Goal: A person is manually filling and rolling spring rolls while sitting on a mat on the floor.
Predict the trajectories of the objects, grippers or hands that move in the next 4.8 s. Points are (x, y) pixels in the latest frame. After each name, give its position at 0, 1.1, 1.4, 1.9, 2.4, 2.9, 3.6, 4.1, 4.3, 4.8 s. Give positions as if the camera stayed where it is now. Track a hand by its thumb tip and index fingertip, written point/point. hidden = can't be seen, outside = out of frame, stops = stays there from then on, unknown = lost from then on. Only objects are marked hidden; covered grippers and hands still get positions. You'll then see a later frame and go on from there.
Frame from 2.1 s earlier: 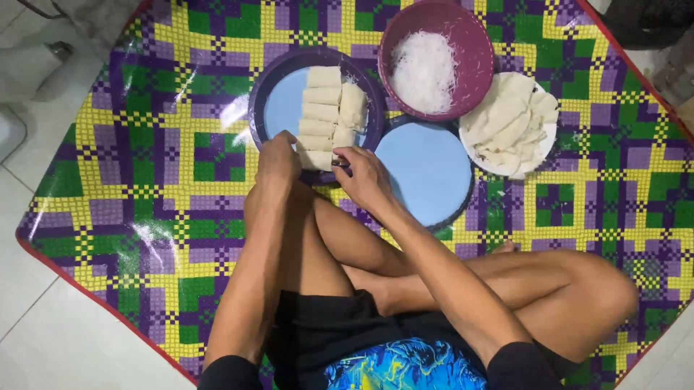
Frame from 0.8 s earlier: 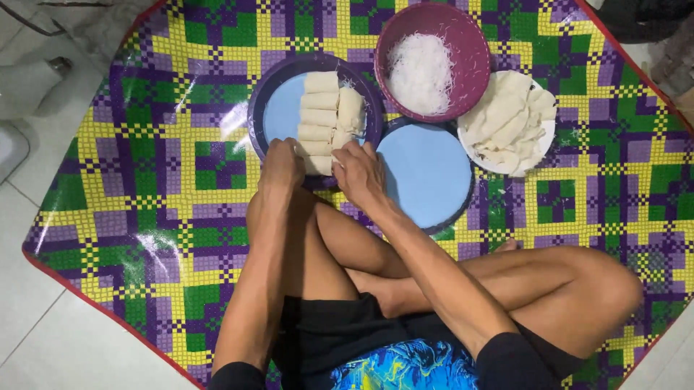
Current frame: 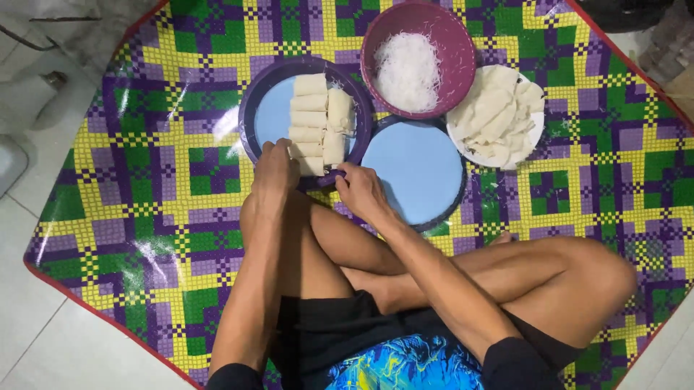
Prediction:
purple round tray with blue liner: (305, 122) (297, 113) (300, 114) (294, 134) stops
rolled spring roll: (309, 166) (334, 133) (342, 110) (332, 118) stops
left hand: (291, 161)/(286, 144) (319, 181)/(316, 174) (328, 187)/(328, 175) (328, 173)/(333, 158) (327, 168)/(336, 153) (329, 161)/(334, 159) (337, 153)/(337, 155) (469, 170)/(468, 173) (472, 167)/(477, 166) (427, 165)/(426, 160)
right hand: (339, 178)/(337, 169) (342, 168)/(350, 144) (346, 172)/(348, 148) (363, 175)/(359, 150) (367, 181)/(358, 168) (368, 183)/(357, 172) (380, 186)/(369, 176) (477, 165)/(474, 158) (493, 170)/(496, 161) (435, 170)/(431, 172)

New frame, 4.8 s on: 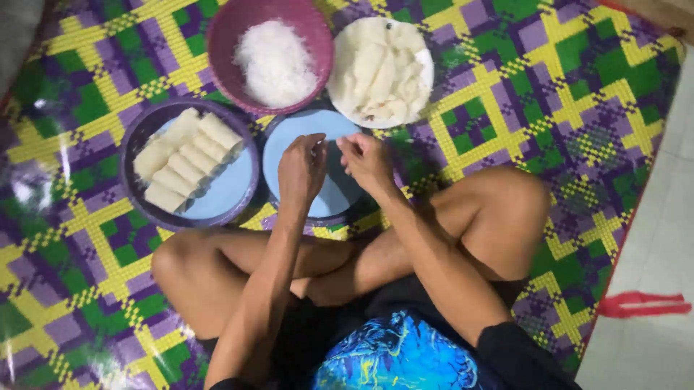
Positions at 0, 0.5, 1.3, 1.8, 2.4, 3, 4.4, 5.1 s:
left hand: (323, 144)/(323, 139) (262, 187)/(257, 181) (382, 164)/(389, 161) (372, 161)/(377, 154) (289, 163)/(297, 143) (267, 193)/(263, 166) (305, 174)/(306, 162) (271, 151)/(273, 135)
right hand: (343, 142)/(341, 146) (295, 193)/(285, 182) (428, 156)/(426, 154) (419, 142)/(420, 126) (316, 181)/(323, 150) (326, 209)/(313, 187) (362, 151)/(358, 142) (308, 113)/(324, 112)

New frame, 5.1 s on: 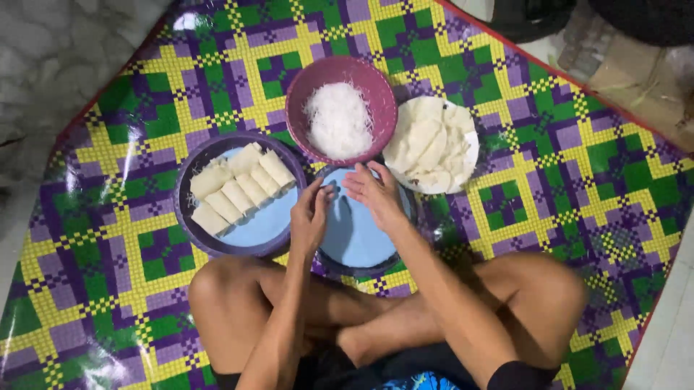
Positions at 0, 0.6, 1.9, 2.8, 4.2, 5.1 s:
magenta plastic bowl: (342, 110) (346, 102) (372, 217) (373, 223) stops
white shredded filling: (338, 120) (341, 108) (371, 218) (359, 216) (357, 223) (366, 216)
left hand: (320, 193)/(322, 178) (313, 192)/(314, 177) (313, 225)/(303, 207) (305, 227)/(307, 209) (347, 234)/(349, 220) (354, 230)/(356, 215)
right hand: (360, 164)/(370, 163) (370, 158)/(386, 148) (420, 206)/(415, 195) (372, 213)/(364, 199) (372, 230)/(362, 205) (380, 226)/(371, 209)

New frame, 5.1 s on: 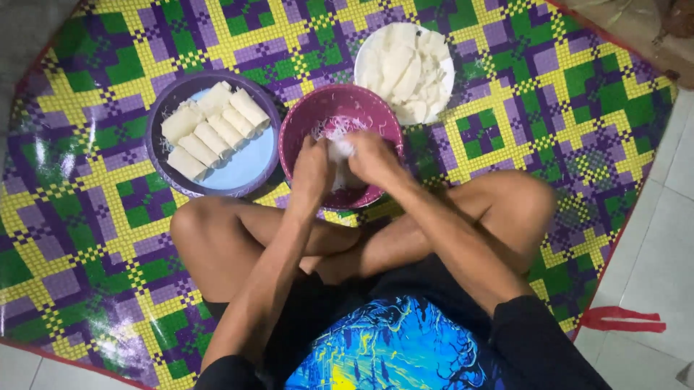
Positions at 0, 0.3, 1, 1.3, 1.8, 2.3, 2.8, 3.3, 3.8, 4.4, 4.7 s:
left hand: (325, 162)/(327, 147) (321, 165)/(328, 144) (325, 167)/(329, 143) (327, 175)/(325, 137) (326, 169)/(328, 137) (320, 156)/(324, 126) (326, 157)/(326, 136) (318, 158)/(322, 142) (333, 166)/(332, 139) (321, 155)/(326, 142) (327, 152)/(334, 136)
right hand: (352, 158)/(342, 141) (368, 151)/(354, 130) (360, 154)/(343, 128) (360, 170)/(344, 141) (363, 159)/(351, 133) (353, 153)/(348, 140) (357, 151)/(349, 137) (367, 144)/(355, 131) (349, 159)/(341, 146) (366, 147)/(349, 126) (346, 155)/(336, 133)

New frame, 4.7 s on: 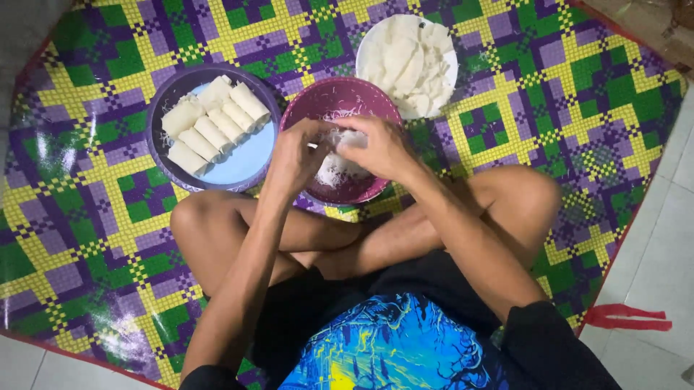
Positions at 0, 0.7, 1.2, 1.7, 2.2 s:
left hand: (327, 145)/(334, 129) (320, 142)/(323, 117) (320, 142)/(321, 118) (315, 145)/(317, 120) (344, 159)/(342, 125)
right hand: (346, 148)/(336, 127) (366, 141)/(355, 129) (362, 142)/(354, 133) (362, 144)/(358, 143) (364, 141)/(355, 135)

